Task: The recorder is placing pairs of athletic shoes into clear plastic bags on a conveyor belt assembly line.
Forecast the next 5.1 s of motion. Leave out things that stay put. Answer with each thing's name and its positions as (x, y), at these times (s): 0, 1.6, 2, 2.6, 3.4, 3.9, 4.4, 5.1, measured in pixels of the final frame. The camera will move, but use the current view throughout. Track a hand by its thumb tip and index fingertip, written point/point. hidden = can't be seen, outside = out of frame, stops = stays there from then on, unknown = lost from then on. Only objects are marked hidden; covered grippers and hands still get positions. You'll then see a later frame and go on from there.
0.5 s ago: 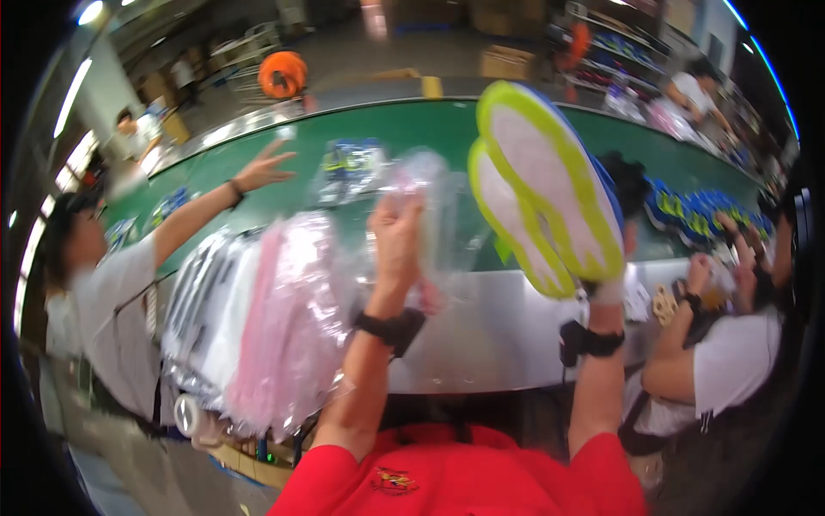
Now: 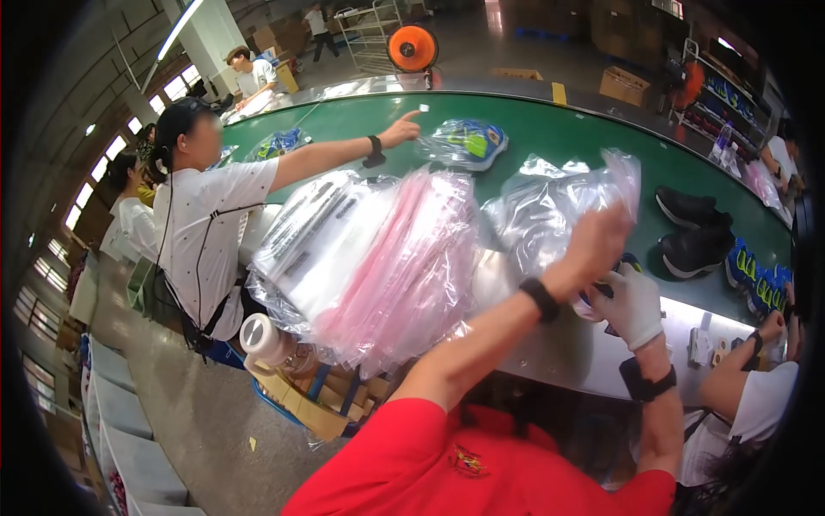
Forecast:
pair of blue and lime athletic shoes: (606, 289) hidden (598, 170) stops
bunch of clear plastic bags with pink strips: (586, 206) (581, 202) (527, 203) (566, 251) (571, 265) (587, 293) (553, 269) (569, 275)
left hand: (623, 222)/(619, 220) (585, 255)/(577, 252) (538, 228)/(537, 230) (527, 206)/(526, 203) (583, 312)/(576, 309) (588, 356)/(586, 350) (562, 291)/(559, 279) (561, 297)/(553, 292)
right hand: (593, 292)/(606, 287) (539, 175)/(532, 158) (532, 224)/(533, 218) (616, 275)/(625, 279) (555, 256)/(548, 247) (556, 272)/(554, 263) (564, 264)/(573, 250) (552, 316)/(551, 314)

